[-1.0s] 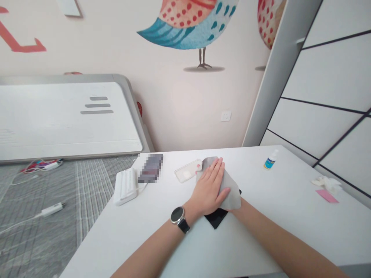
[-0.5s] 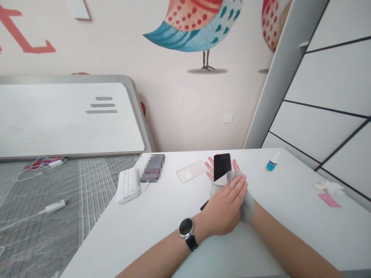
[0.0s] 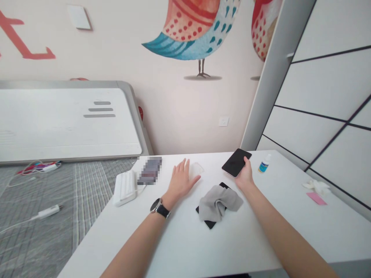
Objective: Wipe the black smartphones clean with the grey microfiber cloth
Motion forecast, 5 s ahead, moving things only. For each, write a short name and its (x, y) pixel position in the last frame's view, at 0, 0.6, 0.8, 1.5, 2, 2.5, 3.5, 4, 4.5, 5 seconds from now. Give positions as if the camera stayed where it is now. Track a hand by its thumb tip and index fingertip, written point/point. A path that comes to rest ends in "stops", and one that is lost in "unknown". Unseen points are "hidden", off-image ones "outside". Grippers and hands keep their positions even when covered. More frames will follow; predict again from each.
grey microfiber cloth: (219, 203) (219, 203) (219, 203) (219, 203) (219, 203) (219, 203) (219, 203) (216, 189) (205, 177) (201, 192)
black smartphone: (237, 162) (213, 168) (212, 169) (208, 172) (210, 175) (213, 179) (198, 166) (195, 170) (203, 179) (206, 173)
left hand: (199, 177)/(194, 164) (199, 175)/(191, 169) (199, 170)/(197, 168) (210, 184)/(208, 168) (211, 189)/(211, 171) (207, 191)/(215, 173) (201, 171)/(200, 166) (192, 166)/(198, 161) (196, 167)/(208, 171) (194, 166)/(207, 170)
right hand: (242, 157)/(236, 154) (215, 169)/(214, 165) (214, 169)/(213, 163) (216, 165)/(223, 152) (221, 161)/(217, 162) (222, 160)/(218, 161) (206, 176)/(208, 181) (213, 175)/(213, 179) (204, 182)/(198, 177) (201, 184)/(200, 181)

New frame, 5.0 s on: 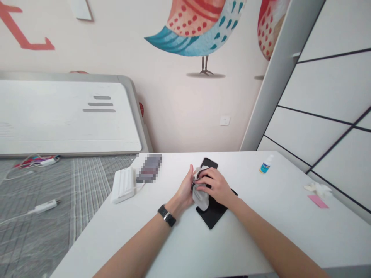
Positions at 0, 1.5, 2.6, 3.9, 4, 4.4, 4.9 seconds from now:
grey microfiber cloth: (201, 191) (220, 171) (222, 178) (200, 179) (200, 179) (199, 181) (205, 177)
black smartphone: (206, 172) (192, 179) (192, 179) (184, 185) (184, 185) (183, 189) (184, 191)
black smartphone: (216, 207) (220, 203) (214, 188) (201, 190) stops
left hand: (194, 165)/(208, 169) (215, 230)/(218, 185) (219, 203)/(211, 183) (188, 178)/(189, 168) (188, 179)/(188, 170) (192, 179)/(190, 170) (203, 181)/(199, 162)
right hand: (201, 183)/(200, 180) (222, 161)/(222, 162) (218, 180)/(216, 181) (203, 184)/(198, 183) (202, 184)/(198, 182) (201, 179)/(198, 177) (209, 171)/(206, 168)

